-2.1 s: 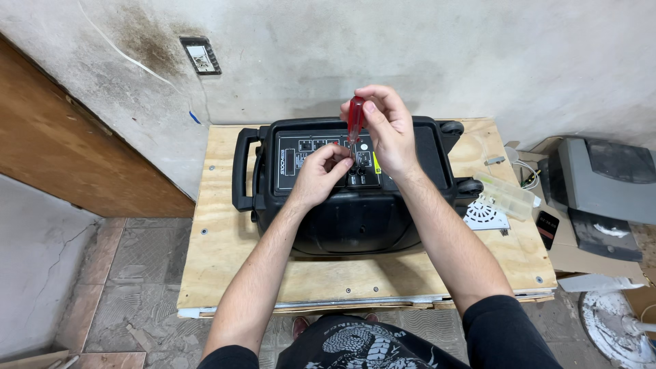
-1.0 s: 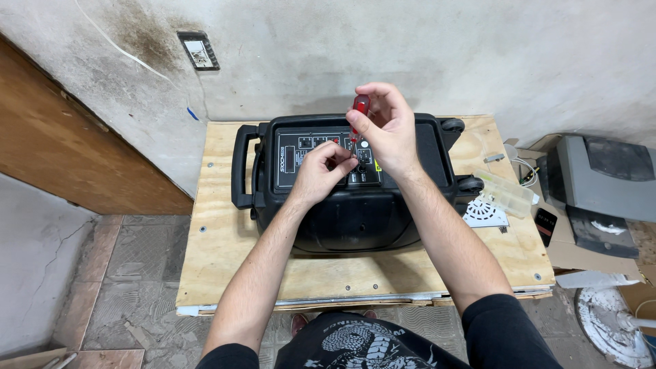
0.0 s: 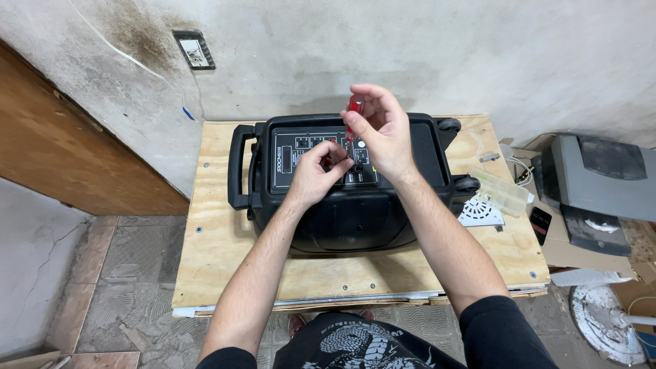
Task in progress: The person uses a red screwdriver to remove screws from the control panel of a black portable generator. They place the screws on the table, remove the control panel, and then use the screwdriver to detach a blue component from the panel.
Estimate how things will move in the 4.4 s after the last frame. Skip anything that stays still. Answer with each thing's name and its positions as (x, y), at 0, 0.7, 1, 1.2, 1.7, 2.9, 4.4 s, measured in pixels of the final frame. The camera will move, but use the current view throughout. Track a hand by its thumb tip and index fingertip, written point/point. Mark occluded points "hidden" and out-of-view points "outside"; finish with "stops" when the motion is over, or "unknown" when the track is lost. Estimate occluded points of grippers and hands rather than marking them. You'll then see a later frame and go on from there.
right hand: (347, 112)/(351, 88) (361, 106)/(355, 84) (346, 114)/(349, 88) (360, 107)/(351, 85) (352, 111)/(354, 85) (358, 115)/(354, 90) (354, 122)/(351, 96)

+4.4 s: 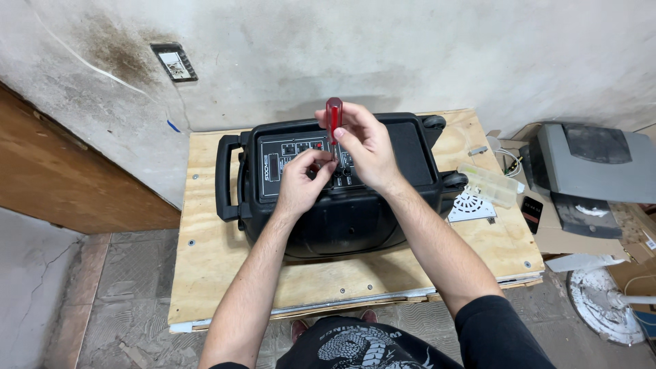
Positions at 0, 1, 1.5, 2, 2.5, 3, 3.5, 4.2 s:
red-handled screwdriver: (334, 137) (334, 135) (320, 135) (328, 112) (372, 158) (371, 172) (370, 170) (361, 172)
small dark screw: hidden (339, 173) (335, 185) (360, 161) hidden hidden hidden (475, 215)
left hand: (336, 164)/(338, 159) (337, 165)/(337, 158) (335, 163)/(328, 160) (321, 150)/(323, 143) (342, 173)/(346, 169) (341, 182)/(345, 181) (342, 184)/(342, 179) (475, 218)/(480, 213)
right hand: (336, 128)/(331, 102) (348, 175)/(340, 172) (344, 188)/(342, 184) (362, 167)/(359, 162) (404, 147)/(406, 145) (398, 174)/(400, 170) (405, 176)/(407, 171) (473, 220)/(475, 211)

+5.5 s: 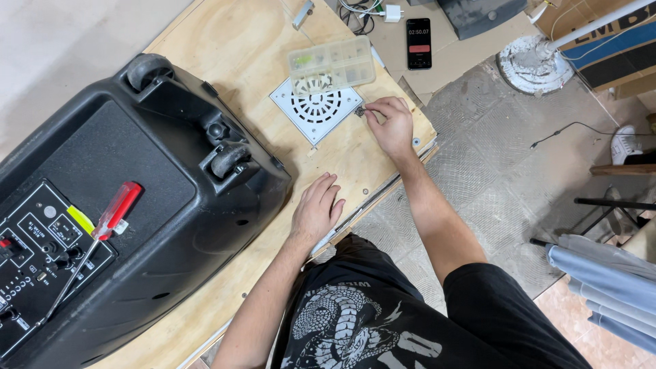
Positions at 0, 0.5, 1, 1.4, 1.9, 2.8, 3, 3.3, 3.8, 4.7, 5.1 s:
red-handled screwdriver: (98, 238) (98, 238) (98, 238) (98, 238) (98, 238) (97, 231) (78, 237) outside outside outside outside
left hand: (345, 201)/(339, 187) (343, 201)/(338, 188) (342, 211)/(338, 203) (338, 209)/(337, 203) (338, 210)/(339, 205) outside (29, 306)/(35, 290) (2, 322)/(10, 303) outside (3, 338)/outside outside
right hand: (366, 113)/(365, 108) (370, 116)/(365, 109) (367, 114)/(365, 106) (368, 116)/(364, 110) (364, 118)/(358, 113) (128, 214)/(103, 198) (125, 210)/(107, 195) (27, 243)/outside outside outside outside

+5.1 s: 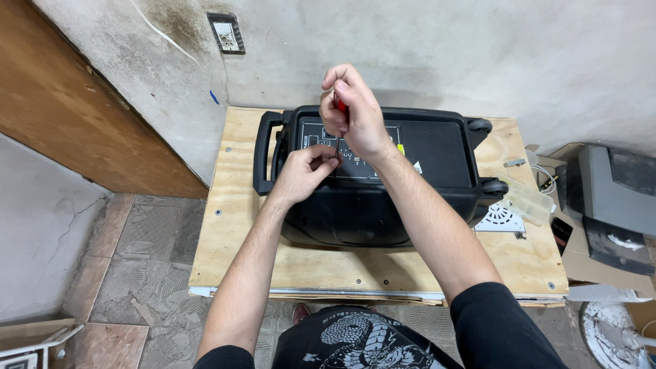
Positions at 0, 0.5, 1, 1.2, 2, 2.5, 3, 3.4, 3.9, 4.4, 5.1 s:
left hand: (334, 164)/(338, 156) (331, 119)/(337, 108) (353, 121)/(335, 111) (347, 122)/(334, 104) (346, 128)/(337, 90) (343, 126)/(345, 104) (355, 131)/(335, 120) (339, 125)/(343, 98) (360, 131)/(341, 107) (336, 130)/(341, 106) (343, 128)/(337, 98)
right hand: (340, 84)/(329, 90) (350, 84)/(326, 87) (330, 100)/(329, 79) (333, 94)/(334, 67) (332, 99)/(331, 70) (330, 102)/(334, 70) (324, 106)/(327, 85) (347, 97)/(337, 77) (326, 106)/(334, 79) (344, 100)/(334, 86) (343, 99)/(332, 82)

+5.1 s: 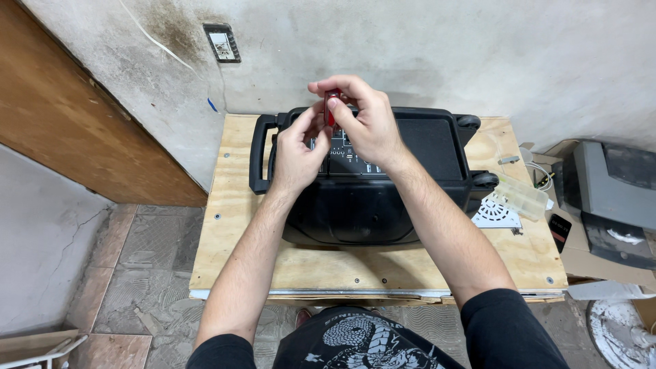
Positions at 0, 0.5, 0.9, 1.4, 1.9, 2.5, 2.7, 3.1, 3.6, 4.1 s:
red-handled screwdriver: (330, 125) (325, 126) (329, 127) (328, 126) (327, 128) (328, 128) (327, 125) (332, 125) (318, 123) (301, 120)
left hand: (332, 128)/(326, 100) (339, 130)/(326, 106) (334, 128)/(327, 104) (336, 129)/(337, 112) (340, 131)/(331, 117) (334, 127)/(329, 114) (337, 126)/(326, 112) (336, 127)/(327, 113) (326, 124)/(321, 108) (312, 117)/(297, 108)
right hand: (330, 99)/(318, 83) (319, 104)/(317, 81) (321, 103)/(317, 89) (341, 102)/(317, 88) (322, 102)/(316, 89) (326, 100)/(316, 86) (323, 100)/(320, 85) (322, 100)/(322, 78) (334, 135)/(327, 109) (333, 176)/(333, 172)

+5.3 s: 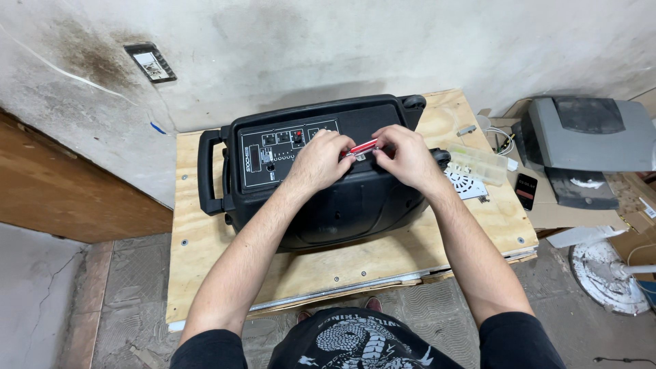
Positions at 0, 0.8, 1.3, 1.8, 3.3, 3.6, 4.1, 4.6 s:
red-handled screwdriver: (348, 153) (357, 161) (342, 166) (342, 166) (342, 166) (342, 166) (340, 163) (342, 160)
small dark screw: (373, 151) (396, 157) (486, 197) (499, 206) hidden hidden hidden hidden
left hand: (351, 161)/(351, 150) (388, 163)/(387, 149) (489, 201)/(488, 197) (483, 226)/(478, 215) (487, 225)/(479, 221) (474, 200)/(462, 200) (312, 178)/(312, 173) (274, 174)/(256, 161)
right hand: (377, 152)/(380, 149) (402, 165)/(402, 160) (486, 205)/(489, 199) (499, 210)/(500, 208) (493, 183)/(490, 185) (473, 160)/(466, 168) (358, 157)/(354, 151) (355, 167)/(350, 160)

